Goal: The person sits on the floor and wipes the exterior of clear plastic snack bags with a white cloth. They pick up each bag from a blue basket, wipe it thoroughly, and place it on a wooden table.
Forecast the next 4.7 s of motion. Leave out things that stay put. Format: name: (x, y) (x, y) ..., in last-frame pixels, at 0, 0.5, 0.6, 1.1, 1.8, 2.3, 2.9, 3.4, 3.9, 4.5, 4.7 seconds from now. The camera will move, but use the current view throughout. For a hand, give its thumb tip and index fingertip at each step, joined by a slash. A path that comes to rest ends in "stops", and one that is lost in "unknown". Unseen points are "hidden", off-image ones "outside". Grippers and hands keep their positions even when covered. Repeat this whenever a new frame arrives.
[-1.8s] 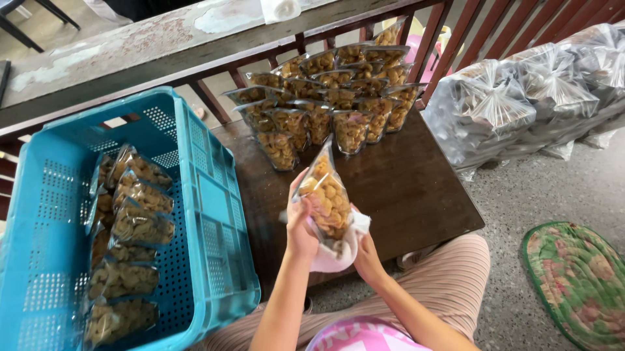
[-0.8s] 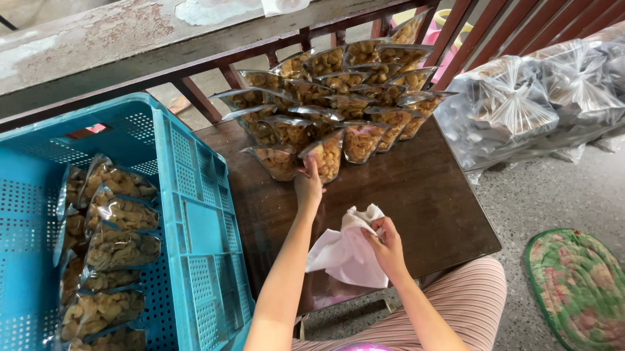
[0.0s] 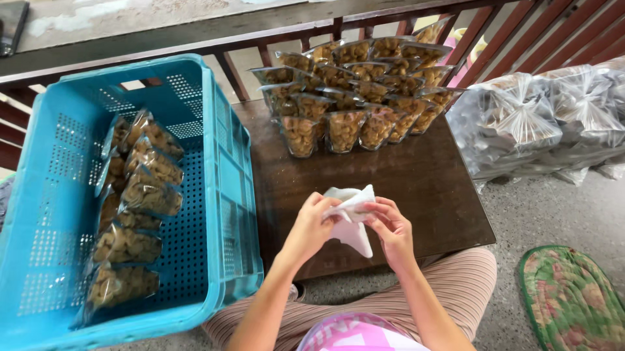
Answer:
white cloth: (352, 214) (320, 249) (313, 244) (320, 237) (247, 177) (265, 203) (385, 251) (401, 291) (381, 281) (384, 310) (383, 311)
clear snack bag: (151, 195) (151, 195) (151, 195) (151, 195) (128, 199) (105, 203) (315, 252) (351, 295) (350, 301) (355, 323) (358, 326)
left hand: (341, 221)/(342, 205) (330, 234)/(339, 227) (315, 218)/(321, 214) (267, 191)/(247, 168) (120, 192)/(95, 188) (94, 182)/(93, 183) (259, 202)/(257, 191) (328, 236)/(327, 242) (347, 248)/(343, 231) (351, 277)/(365, 260) (358, 273)/(374, 257)
right hand: (371, 219)/(367, 210) (330, 248)/(322, 235) (327, 256)/(324, 246) (377, 255)/(344, 242) (274, 176)/(256, 150) (307, 184)/(275, 174) (396, 220)/(368, 197) (386, 263)/(391, 234) (370, 277)/(367, 250) (371, 285)/(351, 268) (379, 291)/(355, 271)

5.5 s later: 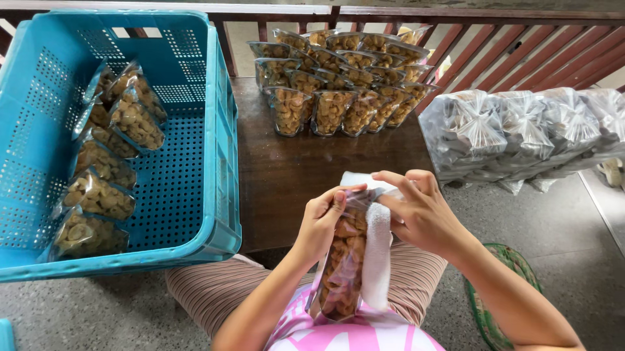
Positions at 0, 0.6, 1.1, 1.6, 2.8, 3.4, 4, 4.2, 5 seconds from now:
white cloth: (376, 239) (440, 211) (377, 224) (400, 227) (360, 201) (368, 184) (348, 179) (351, 172) (341, 209)
clear snack bag: (344, 255) (349, 258) (353, 263) (353, 258) (341, 207) (346, 220) (344, 225) (338, 209) (312, 172)
left hand: (346, 189)/(366, 187) (340, 207)/(340, 208) (348, 215)/(351, 208) (337, 204)/(337, 206) (308, 196)/(356, 184) (325, 227)/(340, 186) (334, 218)/(348, 192) (320, 222)/(327, 189) (286, 204)/(307, 172)
right hand: (394, 223)/(384, 204) (434, 196)/(452, 179) (365, 220)/(366, 202) (404, 222)/(403, 205) (355, 254)/(345, 235) (367, 202)/(364, 169) (345, 206)/(348, 173) (361, 183)/(355, 145) (322, 232)/(346, 189)

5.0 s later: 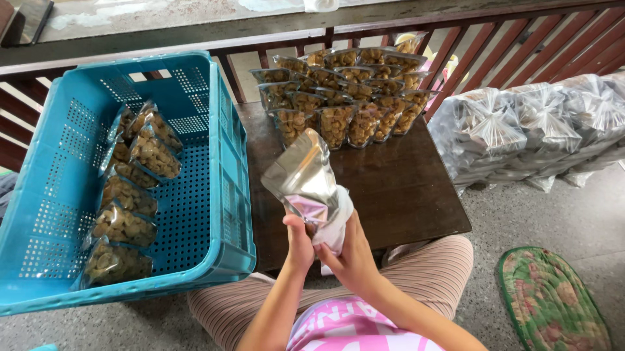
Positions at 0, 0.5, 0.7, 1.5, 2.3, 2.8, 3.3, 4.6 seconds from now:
white cloth: (335, 222) (329, 210) (344, 189) (351, 207) (332, 221) (353, 202) (331, 182) (308, 174)
clear snack bag: (306, 187) (295, 188) (315, 172) (322, 162) (308, 171) (334, 165) (313, 133) (304, 129)
left hand: (282, 221)/(303, 187) (260, 212)/(284, 180) (310, 210)/(317, 173) (296, 161)/(303, 147) (279, 157)/(291, 147) (322, 147)/(327, 139) (315, 134)/(293, 121) (213, 149)/(205, 153)
right hand: (318, 246)/(339, 202) (324, 243)/(331, 212) (329, 215)/(351, 177) (349, 243)/(343, 223) (353, 208)/(354, 204) (338, 178)/(341, 154) (320, 139)/(330, 134) (323, 140)/(302, 141)

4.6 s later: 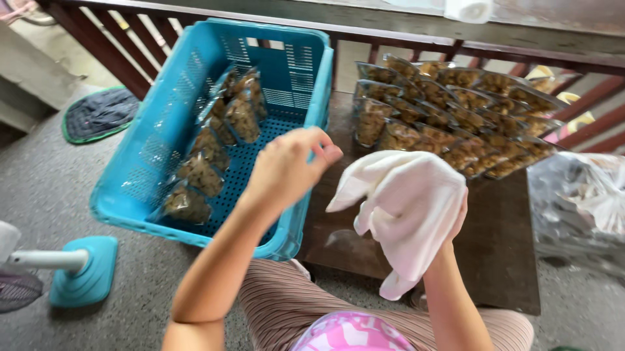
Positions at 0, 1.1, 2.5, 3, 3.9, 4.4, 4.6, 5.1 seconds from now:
white cloth: (405, 207) (394, 217) (477, 264) (455, 298) (458, 287) (449, 284) (450, 276) (437, 248)
clear snack bag: (241, 119) (237, 124) (402, 328) (405, 347) (403, 328) (406, 327) (403, 327) (406, 303)
left hand: (332, 156)/(320, 156) (231, 97)/(227, 101) (446, 281)/(444, 264) (430, 285)/(440, 267) (424, 266)/(437, 259) (420, 268)/(428, 263) (407, 272)/(419, 267) (421, 251)/(431, 242)
right hand: (437, 178)/(411, 171) (393, 199)/(388, 191) (453, 309)/(459, 281) (443, 311)/(445, 291) (468, 293)/(474, 282) (442, 283)/(456, 245) (452, 282)/(470, 268) (444, 265)/(445, 246)

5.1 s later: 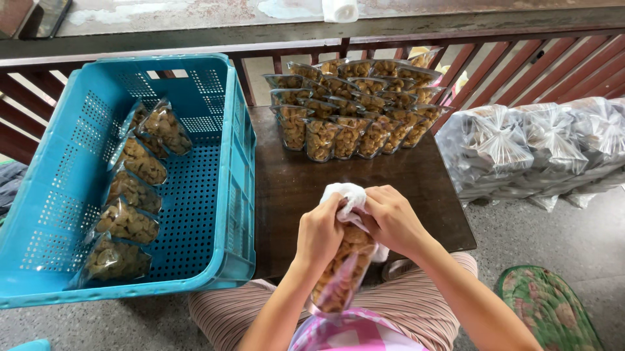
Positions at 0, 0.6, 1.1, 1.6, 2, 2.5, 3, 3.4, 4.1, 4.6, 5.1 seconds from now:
white cloth: (350, 203) (386, 190) (352, 231) (327, 185) (327, 193) (334, 194) (341, 183) (350, 224) (354, 196) (329, 226) (336, 215)
clear snack bag: (344, 261) (353, 238) (344, 197) (338, 214) (311, 189) (316, 198) (327, 192) (314, 182) (339, 184) (310, 173) (306, 150)
left hand: (339, 210)/(342, 200) (334, 189)/(334, 192) (331, 188)/(327, 177) (321, 201)/(328, 179) (293, 192)/(324, 179) (298, 199)/(310, 181) (318, 195)/(322, 174) (291, 184)/(296, 170) (334, 203)/(326, 177) (294, 179)/(292, 165) (294, 139)/(291, 130)
right hand: (359, 215)/(354, 199) (384, 195)/(370, 190) (349, 221)/(345, 203) (324, 208)/(341, 170) (327, 214)/(323, 182) (335, 194)/(340, 167) (335, 199)/(349, 172) (350, 218)/(345, 203) (337, 219)/(344, 188) (331, 223)/(339, 195) (316, 159)/(315, 154)

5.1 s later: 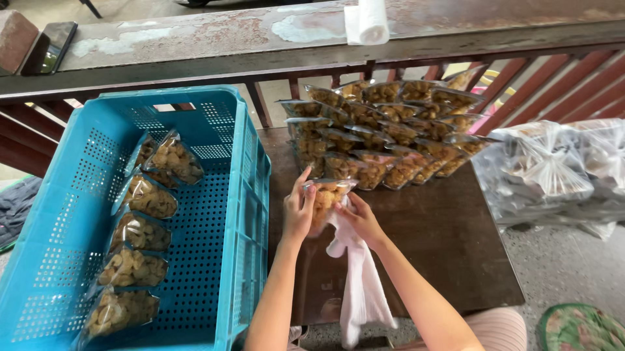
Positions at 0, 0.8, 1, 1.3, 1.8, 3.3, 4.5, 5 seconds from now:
white cloth: (359, 273) (347, 271) (354, 278) (337, 307) (317, 230) (413, 320) (425, 339) outside
clear snack bag: (326, 200) (305, 178) stops
clear snack bag: (177, 159) (177, 159) (177, 159) (177, 159) (177, 159) (353, 304) outside outside
left hand: (312, 188)/(309, 173) (334, 203)/(324, 191) (347, 245)/(346, 233) (326, 281)/(329, 266) (169, 205)/(178, 200) (330, 332)/(333, 314) outside/(394, 350) outside/(392, 340)
right hand: (337, 205)/(335, 197) (350, 221)/(356, 219) (359, 242)/(365, 218) (357, 303)/(355, 284) (319, 203)/(297, 198) (438, 344)/(420, 282) outside/(425, 333) outside

